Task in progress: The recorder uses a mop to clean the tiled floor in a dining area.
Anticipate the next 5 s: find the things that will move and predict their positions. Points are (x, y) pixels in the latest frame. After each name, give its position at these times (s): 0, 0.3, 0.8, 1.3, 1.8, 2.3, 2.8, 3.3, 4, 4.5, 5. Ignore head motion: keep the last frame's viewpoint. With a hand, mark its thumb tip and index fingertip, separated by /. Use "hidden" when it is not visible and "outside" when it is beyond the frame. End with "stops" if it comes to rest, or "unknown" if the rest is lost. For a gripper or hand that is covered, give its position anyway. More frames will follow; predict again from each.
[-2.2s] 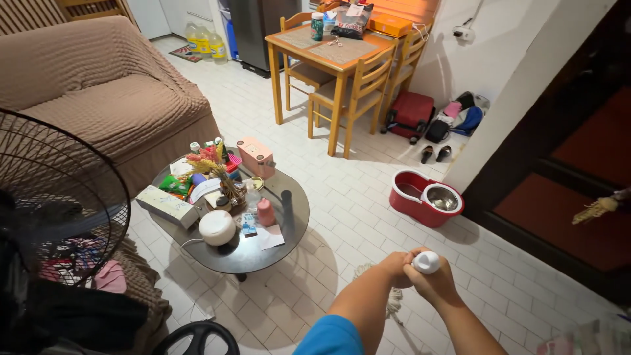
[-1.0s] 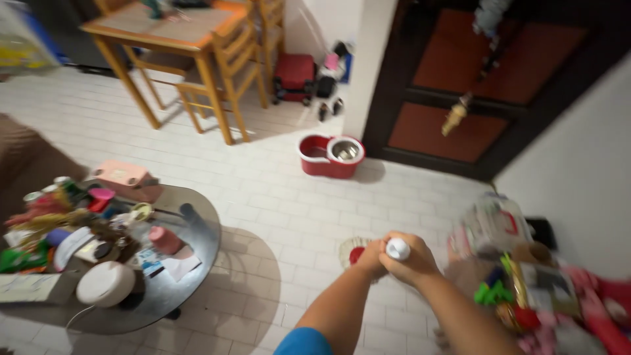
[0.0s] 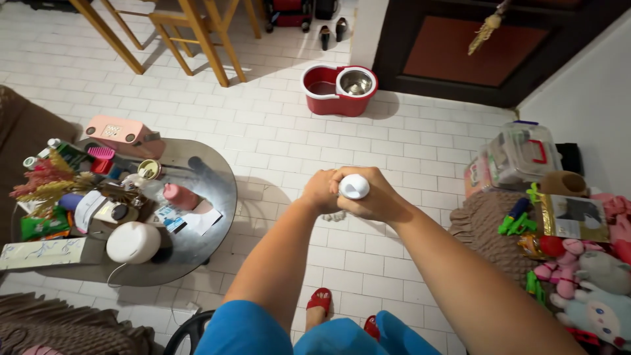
spin mop with white handle and red head: (347, 191) (329, 191) (408, 204) (466, 228) (397, 213) (321, 201) (389, 200) (482, 219) (397, 206) (330, 208) (373, 214)
left hand: (349, 198)/(343, 192) (335, 202)/(328, 196) (423, 215)/(421, 205) (470, 243)/(471, 236) (396, 220)/(392, 217) (326, 208)/(322, 206) (392, 208)/(399, 197) (486, 232)/(486, 224) (397, 215)/(393, 214) (329, 212)/(329, 211) (382, 222)/(385, 211)
right hand: (344, 199)/(336, 194) (330, 201)/(326, 197) (418, 211)/(419, 208) (472, 244)/(473, 237) (403, 220)/(397, 215) (326, 211)/(323, 207) (413, 209)/(410, 205) (499, 227)/(497, 223) (405, 214)/(399, 210) (336, 221)/(333, 216) (396, 228)/(389, 223)

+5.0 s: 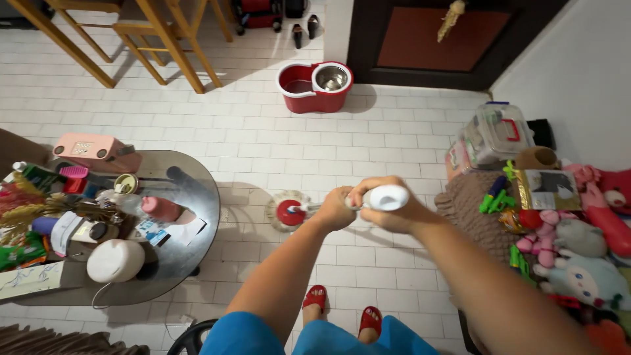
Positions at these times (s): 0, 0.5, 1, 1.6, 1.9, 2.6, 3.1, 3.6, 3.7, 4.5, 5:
spin mop with white handle and red head: (345, 202) (433, 210) (409, 210) (288, 217) (313, 223) (422, 242) (345, 258) (270, 281) (285, 288) (439, 309) (345, 315)
left hand: (358, 209)/(360, 199) (450, 224)/(451, 211) (405, 222)/(408, 218) (295, 228)/(297, 219) (329, 237)/(328, 233) (434, 253)/(437, 224) (348, 256)/(349, 217) (279, 278)/(289, 265) (291, 284)/(302, 274) (438, 305)/(444, 289) (356, 299)/(360, 287)
right hand: (365, 212)/(357, 207) (438, 223)/(434, 215) (411, 214)/(407, 207) (292, 223)/(288, 221) (318, 234)/(312, 232) (421, 255)/(419, 243) (342, 268)/(334, 260) (260, 295)/(256, 292) (275, 307)/(270, 307) (452, 347)/(446, 339) (344, 352)/(333, 347)

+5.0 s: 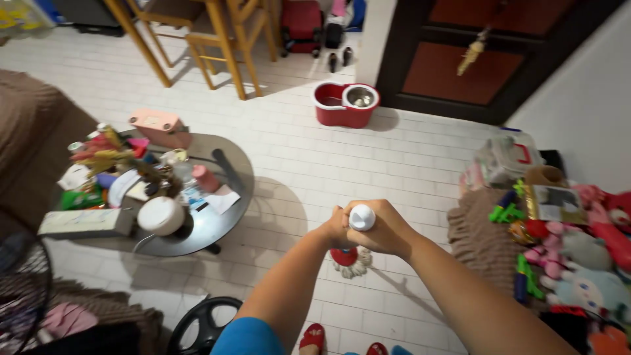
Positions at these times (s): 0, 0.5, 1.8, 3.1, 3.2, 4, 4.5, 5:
spin mop with white handle and red head: (355, 235) (313, 228) (383, 217) (404, 189) (418, 188) (412, 209) (341, 199) (344, 194)
left hand: (364, 241)/(368, 234) (329, 233)/(330, 224) (387, 221)/(386, 218) (408, 199)/(409, 191) (420, 198)/(422, 188) (424, 207)/(425, 194) (350, 196)/(354, 190) (356, 198)/(356, 196)
right hand: (355, 232)/(348, 227) (309, 232)/(308, 229) (371, 209)/(377, 206) (413, 173)/(415, 170) (429, 171)/(434, 169) (407, 191)/(408, 189) (333, 188)/(329, 185) (343, 199)/(343, 195)

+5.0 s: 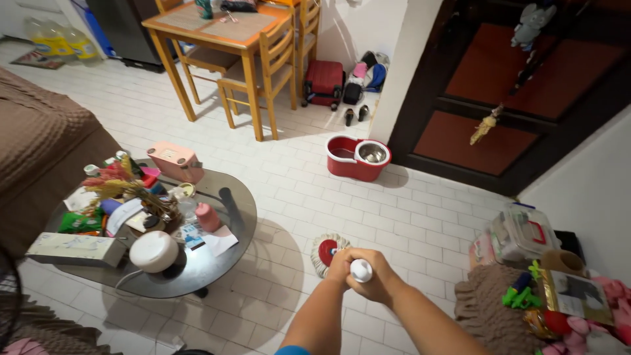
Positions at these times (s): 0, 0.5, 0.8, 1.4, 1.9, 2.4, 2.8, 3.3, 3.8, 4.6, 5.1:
spin mop with white handle and red head: (350, 264) (414, 273) (404, 262) (330, 274) (370, 287) (435, 304) (411, 298) (329, 280) (325, 282) (422, 291) (374, 271)
left hand: (362, 267)/(362, 264) (422, 279)/(421, 275) (399, 274)/(400, 269) (335, 281)/(332, 274) (387, 292)/(387, 282) (441, 316)/(443, 310) (412, 304)/(411, 297) (323, 284)/(328, 283) (343, 286)/(346, 274) (437, 306)/(438, 297) (372, 278)/(372, 273)
right hand: (349, 276)/(349, 271) (414, 296)/(415, 285) (399, 271)/(399, 265) (322, 280)/(323, 277) (368, 299)/(364, 294) (441, 316)/(443, 311) (408, 303)/(406, 297) (321, 278)/(319, 273) (315, 282)/(314, 281) (417, 297)/(417, 290) (375, 268)/(372, 264)

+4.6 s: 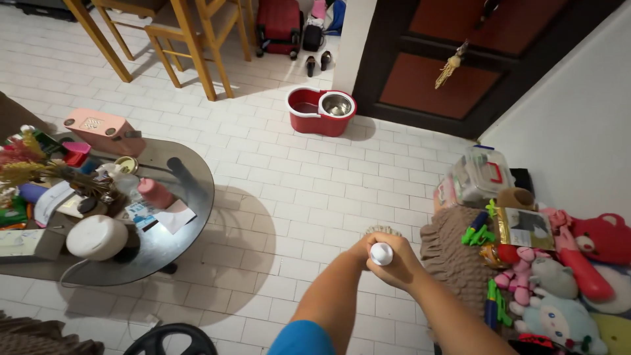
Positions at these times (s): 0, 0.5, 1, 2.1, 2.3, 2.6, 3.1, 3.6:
spin mop with white handle and red head: (381, 248) (329, 238) (291, 249) (303, 233) (307, 235) (316, 217) (301, 201) (295, 201)
left hand: (397, 258)/(398, 249) (331, 243)/(331, 238) (291, 248)/(295, 242) (305, 243)/(308, 238) (307, 244)/(311, 238) (323, 233)/(325, 220) (333, 199)/(323, 189) (328, 185)/(317, 169)
right hand: (372, 258)/(372, 252) (324, 239)/(321, 236) (283, 252)/(279, 244) unknown

